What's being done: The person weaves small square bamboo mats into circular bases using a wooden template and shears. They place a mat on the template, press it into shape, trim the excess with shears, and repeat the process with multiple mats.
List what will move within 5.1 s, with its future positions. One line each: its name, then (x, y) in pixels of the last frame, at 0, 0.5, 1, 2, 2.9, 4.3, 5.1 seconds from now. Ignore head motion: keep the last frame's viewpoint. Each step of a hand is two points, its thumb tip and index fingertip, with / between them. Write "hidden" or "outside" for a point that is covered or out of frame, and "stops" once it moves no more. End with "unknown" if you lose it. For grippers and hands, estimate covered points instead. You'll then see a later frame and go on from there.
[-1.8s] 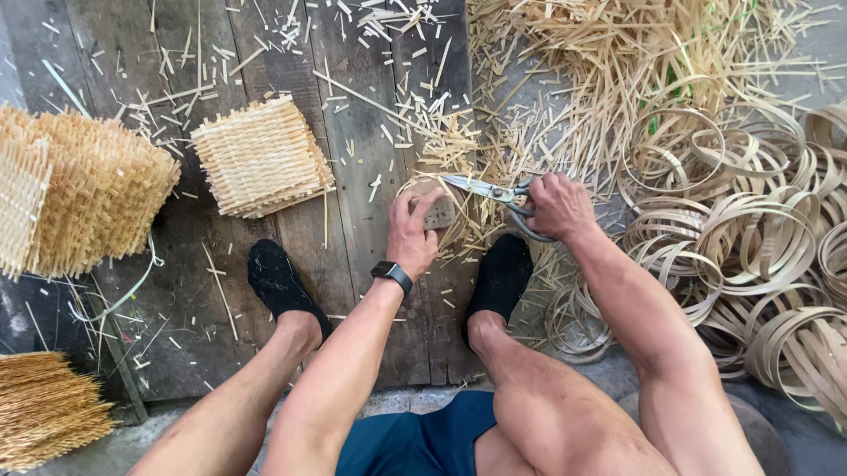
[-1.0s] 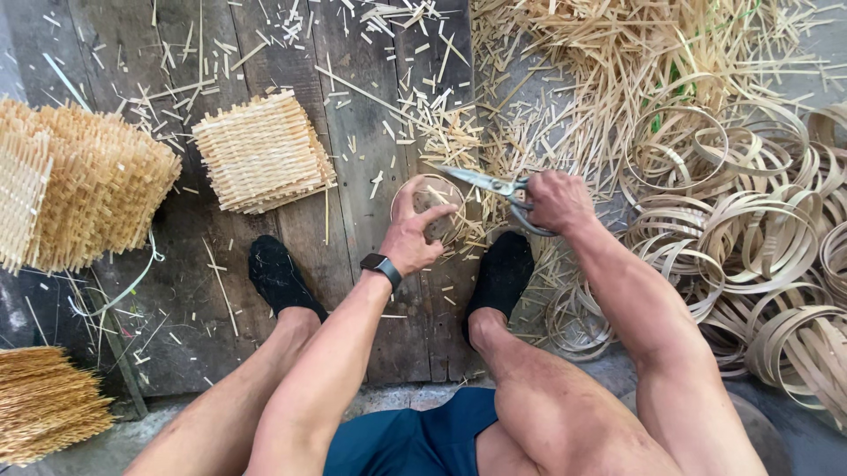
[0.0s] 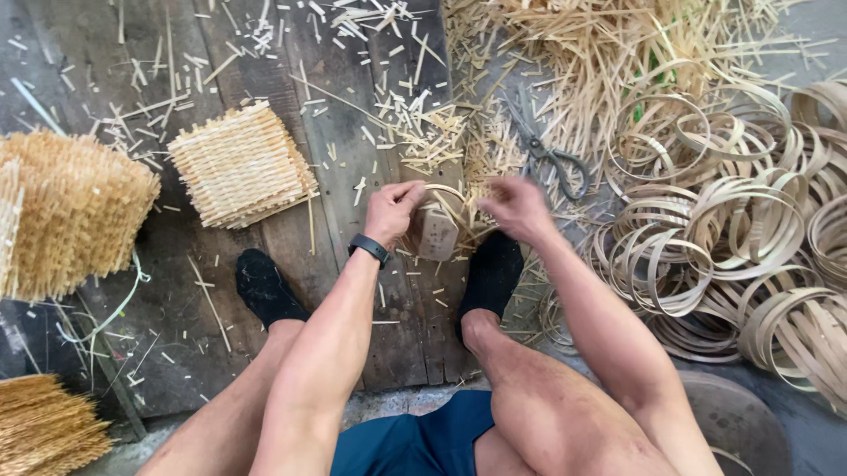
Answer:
round wooden template with block handle: (435, 231) (435, 231) (422, 215) (463, 224) (410, 220) hidden hidden
round woven bamboo base with rim: (433, 221) (433, 230) (423, 215) (383, 205) hidden hidden hidden
small woven bamboo mat: (240, 164) (240, 164) (240, 164) (240, 164) (240, 164) (413, 217) (401, 209)
left hand: (421, 189)/(419, 183) (416, 194)/(413, 193) (403, 230)/(412, 228) (347, 168)/(358, 181) (323, 205)/(293, 169) (372, 226)/(339, 209) (375, 217)/(360, 205)
right hand: (482, 204)/(494, 185) (455, 206)/(458, 214) (452, 220)/(455, 223) (477, 220)/(477, 217) (438, 217)/(433, 203) (437, 209)/(442, 197) (432, 204)/(448, 195)

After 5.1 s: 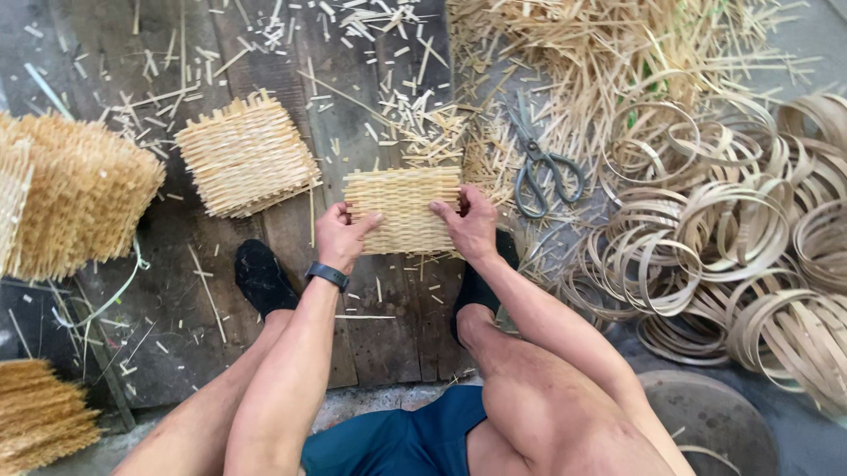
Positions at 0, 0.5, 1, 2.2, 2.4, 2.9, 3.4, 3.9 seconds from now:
small woven bamboo mat: (402, 210) (405, 214) (421, 218) stops
thin bamboo ring: (651, 143) (668, 139) (468, 232) (402, 300) (402, 295) (381, 280) (397, 234) (406, 215)
left hand: (377, 216)/(363, 205) (371, 212)/(332, 196) (384, 190)/(414, 178) (365, 210)/(368, 232) (380, 202)/(369, 224) (333, 187)/(343, 216) (358, 204)/(357, 202) (377, 202)/(372, 198)
right hand: (433, 204)/(448, 196) (606, 179)/(622, 162) (507, 254)/(511, 227) (463, 198)/(447, 221) (445, 202)/(467, 237) (459, 192)/(457, 234) (452, 208)/(455, 201) (452, 200)/(456, 190)

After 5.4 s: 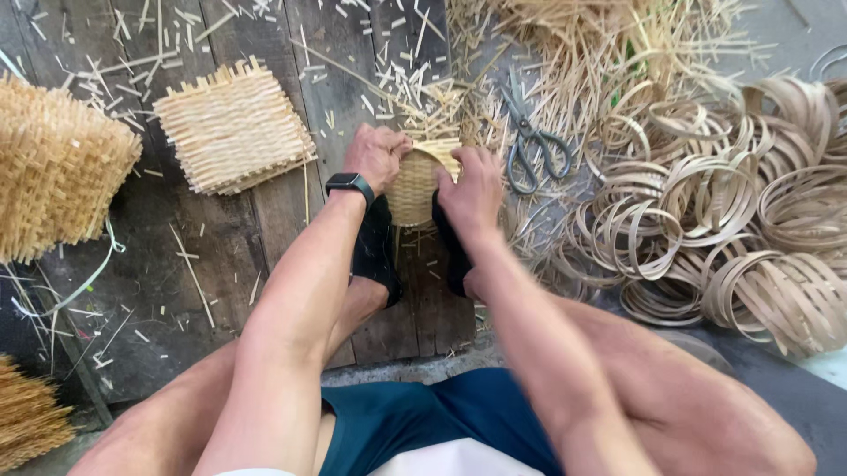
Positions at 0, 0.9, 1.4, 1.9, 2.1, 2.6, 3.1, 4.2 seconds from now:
small woven bamboo mat: (421, 185) (427, 185) (429, 179) (425, 172) (427, 175) (415, 183) (383, 188) (386, 181)
left hand: (408, 144)/(408, 147) (412, 149)/(415, 142) (408, 138)/(411, 138) (411, 141)/(409, 142) (413, 143)/(410, 143) (411, 146)/(407, 147) (384, 157)/(367, 146) (419, 214)/(437, 132)
right hand: (441, 166)/(451, 171) (428, 213)/(418, 219) (443, 161)/(446, 162) (444, 158)/(447, 165) (447, 162)/(448, 172) (449, 177)/(450, 177) (390, 133)/(400, 140) (443, 199)/(435, 194)

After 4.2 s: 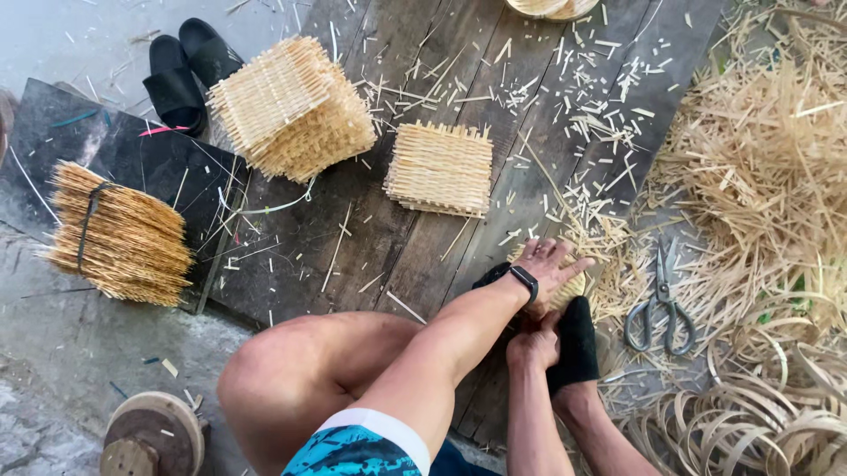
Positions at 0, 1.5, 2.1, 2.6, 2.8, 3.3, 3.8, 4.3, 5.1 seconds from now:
metal shears: (662, 292) (636, 323) (594, 301) (607, 308) (595, 300) (597, 304) (598, 308) (602, 313) (609, 309)
left hand: (538, 314)/(593, 260) (546, 310)/(578, 266) (560, 305)/(546, 256) (545, 304)/(560, 259) (549, 302)/(576, 261) (547, 306)/(585, 279) (554, 317)/(575, 275) (549, 312)/(556, 268) (537, 314)/(571, 290)
right hand: (558, 312)/(551, 303) (636, 348)/(642, 345) (617, 325)/(634, 317) (630, 324)/(648, 328) (614, 324)/(636, 324) (616, 325)/(633, 322) (618, 324)/(635, 325) (620, 328)/(637, 328) (617, 324)/(636, 332)

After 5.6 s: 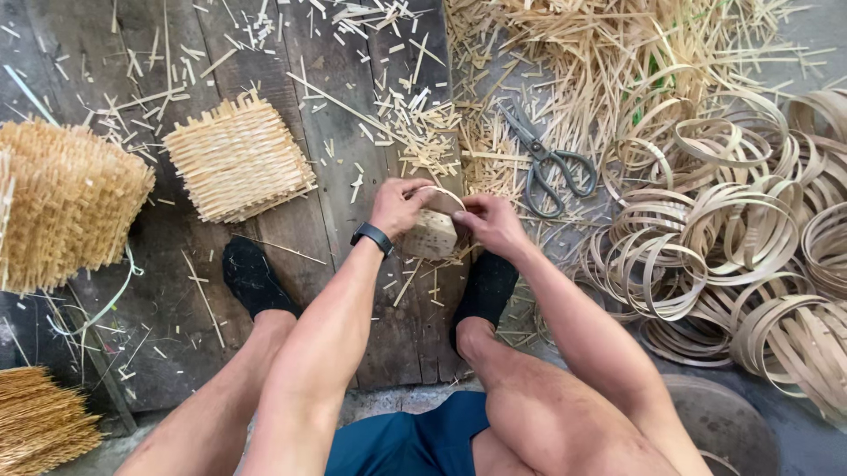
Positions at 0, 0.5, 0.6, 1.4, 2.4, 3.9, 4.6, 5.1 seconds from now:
round wooden template with block handle: (431, 230) (426, 223) (426, 218) (429, 222) (491, 215) (480, 230) (402, 222) (397, 218)
small woven bamboo mat: (431, 223) (426, 227) (426, 221) (419, 222) (405, 206) outside hidden hidden
thin bamboo ring: (431, 222) (426, 225) (426, 220) (420, 222) (405, 206) outside hidden hidden
left hand: (430, 191)/(427, 183) (390, 199)/(401, 204) (396, 225)/(403, 226) (388, 226)/(400, 213) (358, 205)/(381, 200) (263, 61)/(268, 55) (373, 209)/(363, 189) (241, 182)/(240, 167)
right hand: (458, 214)/(463, 201) (458, 217)/(455, 222) (456, 216)/(454, 222) (426, 230)/(445, 202) (516, 218)/(490, 215) (508, 230)/(483, 239) (432, 220)/(426, 207) (432, 220)/(427, 203)

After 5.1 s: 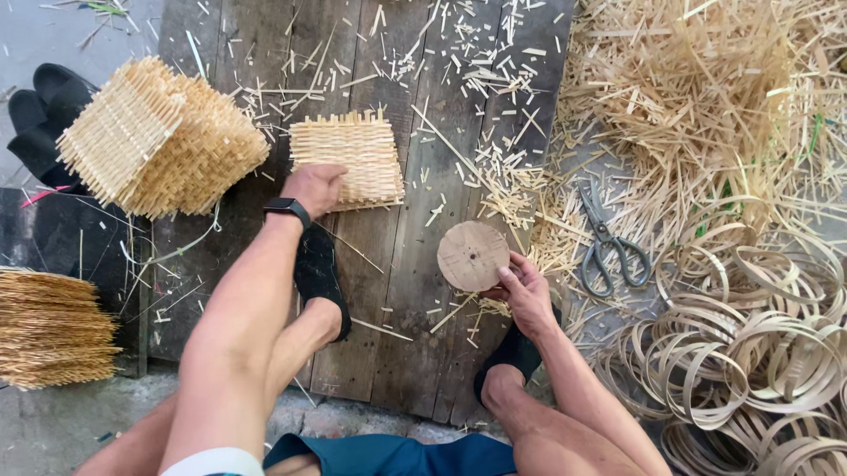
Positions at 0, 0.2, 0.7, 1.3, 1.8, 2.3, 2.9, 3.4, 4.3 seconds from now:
small woven bamboo mat: (345, 160) (349, 160) (343, 151) (482, 255) (477, 258) (475, 257) (473, 257) (482, 257) (486, 258)
left hand: (343, 185)/(345, 172) (355, 204)/(354, 173) (339, 173)/(339, 180) (466, 285)/(457, 256) (441, 260)/(434, 248) (445, 255)/(436, 241) stops
right hand: (504, 268)/(501, 251) (504, 266)/(498, 253) (514, 274)/(506, 265) (508, 264)/(513, 252) (508, 263)/(518, 249) (510, 266)/(520, 247) (510, 266)/(522, 255) stops

